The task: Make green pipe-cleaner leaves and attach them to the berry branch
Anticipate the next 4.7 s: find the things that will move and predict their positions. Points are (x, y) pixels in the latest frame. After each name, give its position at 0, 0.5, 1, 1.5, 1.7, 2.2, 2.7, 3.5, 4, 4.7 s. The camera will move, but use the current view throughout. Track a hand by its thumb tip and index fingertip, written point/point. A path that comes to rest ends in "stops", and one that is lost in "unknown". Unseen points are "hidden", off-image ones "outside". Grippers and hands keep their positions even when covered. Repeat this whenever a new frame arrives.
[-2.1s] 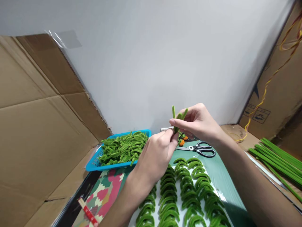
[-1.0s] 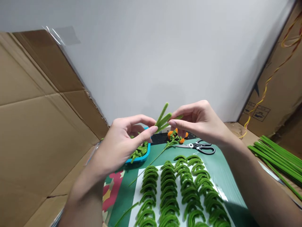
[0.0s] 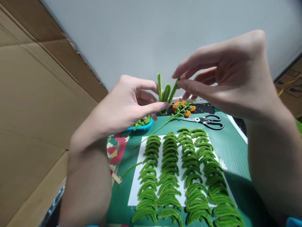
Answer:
green pipe-cleaner leaf: (166, 96) (170, 89) (163, 87) (165, 88) (167, 89) (162, 82) (169, 84) (162, 80) (161, 83) (156, 76)
left hand: (172, 109)/(163, 105) (177, 90)/(172, 95) (171, 77)/(166, 87) (175, 79)/(168, 89) (177, 82)/(170, 90) (171, 74)/(165, 80) (178, 81)/(170, 88) (172, 80)/(167, 88) (173, 83)/(168, 93) (171, 76)/(167, 86)
right hand: (174, 89)/(178, 80) (169, 74)/(173, 72) (171, 78)/(163, 78) (169, 81)/(167, 85) (168, 78)/(169, 74) (165, 78)/(166, 77) (176, 83)/(172, 82) (172, 81)/(163, 79) (173, 80)/(166, 84) (170, 83)/(160, 72)

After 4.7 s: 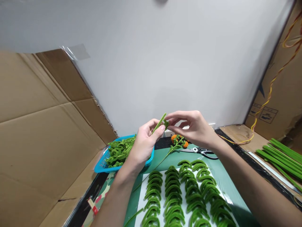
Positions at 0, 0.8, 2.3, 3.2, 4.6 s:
green pipe-cleaner leaf: (159, 125) (158, 127) (156, 128) (152, 127) (152, 128)
left hand: (169, 124)/(167, 129) (168, 127)/(170, 129) (167, 124)/(164, 129) (162, 120)/(160, 124) (163, 121)/(162, 128)
right hand: (169, 128)/(162, 122) (168, 130)/(160, 128) (169, 125)/(166, 126) (163, 131)/(158, 140) (168, 129)/(164, 129)

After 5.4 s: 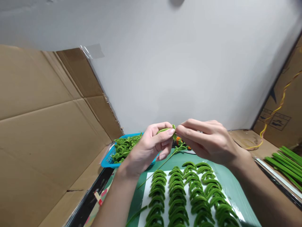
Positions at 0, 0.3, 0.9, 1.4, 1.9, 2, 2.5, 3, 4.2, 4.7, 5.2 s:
green pipe-cleaner leaf: (165, 131) (166, 129) (165, 124) (167, 126) (167, 130) (169, 130) (171, 130) (170, 130) (167, 129) stops
left hand: (178, 130)/(173, 138) (181, 132)/(175, 137) (179, 122)/(174, 128) (181, 125)/(178, 129) (183, 130)/(178, 135) (183, 130)/(179, 136) (183, 128)/(177, 136) (184, 128)/(180, 132) (177, 123)/(175, 124) (178, 124)/(175, 127) (182, 127)/(178, 131)
right hand: (183, 133)/(177, 136) (182, 133)/(179, 140) (179, 124)/(179, 133) (187, 123)/(172, 121) (185, 126)/(174, 128) (185, 126)/(177, 129) (187, 125)/(183, 130) (186, 125)/(181, 129) (180, 128)/(178, 133) (184, 127)/(178, 129) (183, 125)/(181, 131)

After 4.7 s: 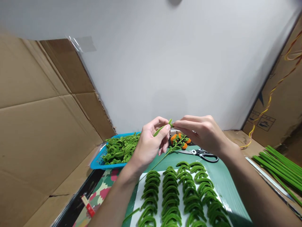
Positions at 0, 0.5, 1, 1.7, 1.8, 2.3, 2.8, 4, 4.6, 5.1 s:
green pipe-cleaner leaf: (161, 129) (162, 131) (167, 124) (170, 126) (170, 127) (172, 129) (165, 132) (160, 130) (160, 133) (175, 129)
left hand: (174, 124)/(170, 127) (177, 128)/(174, 131) (171, 122)/(169, 126) (175, 125)/(171, 131) (176, 128)/(171, 133) (176, 129)/(170, 140) (178, 129)/(177, 132) (174, 127)/(172, 131) (177, 131)/(173, 134) (170, 135)/(178, 136)
right hand: (179, 127)/(174, 129) (179, 125)/(176, 131) (176, 129)/(171, 122) (176, 127)/(169, 124) (176, 128)/(170, 125) (175, 131)/(177, 137) (172, 127)/(184, 137) (175, 132)/(172, 126) (176, 131)/(178, 137) (175, 125)/(184, 136)

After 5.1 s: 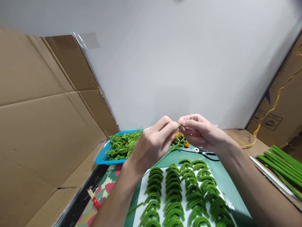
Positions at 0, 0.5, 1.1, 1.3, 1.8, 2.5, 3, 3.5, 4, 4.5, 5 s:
green pipe-cleaner leaf: (179, 125) (165, 128) (179, 123) (164, 129) (164, 130) (168, 129) (164, 130) (165, 131) (169, 136) (168, 133) (177, 123)
left hand: (174, 132)/(181, 133) (179, 122)/(177, 129) (177, 130)/(182, 129) (176, 124)/(176, 126) (181, 124)/(178, 131) (173, 118)/(176, 129) (180, 127)/(180, 132) (176, 127)/(178, 129) (179, 122)/(177, 137) (187, 128)/(180, 135) (182, 122)/(180, 131)
right hand: (179, 122)/(188, 132) (181, 124)/(182, 129) (178, 121)/(187, 132) (177, 123)/(181, 131) (178, 127)/(180, 132) (178, 126)/(179, 131) (179, 125)/(182, 134) (175, 125)/(183, 135) (180, 125)/(182, 133) (178, 127)/(184, 134) (183, 117)/(189, 128)

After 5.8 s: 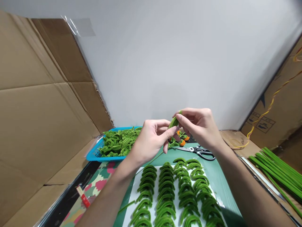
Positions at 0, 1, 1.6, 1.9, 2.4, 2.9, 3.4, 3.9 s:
green pipe-cleaner leaf: (174, 122) (176, 125) (175, 125) (177, 125) (181, 121) (181, 122) (179, 120) (178, 116)
left hand: (184, 129)/(182, 135) (180, 128)/(178, 139) (179, 129)/(176, 137) (182, 129)/(178, 137) (184, 128)/(181, 138) (184, 127)/(180, 138) (184, 126)/(179, 137) (180, 123)/(181, 134)
right hand: (173, 117)/(178, 128) (181, 111)/(189, 126) (196, 136)/(188, 125) (182, 135)/(172, 131) (179, 117)/(176, 126) (185, 110)/(181, 122) (175, 115)/(174, 122) (182, 108)/(176, 109)

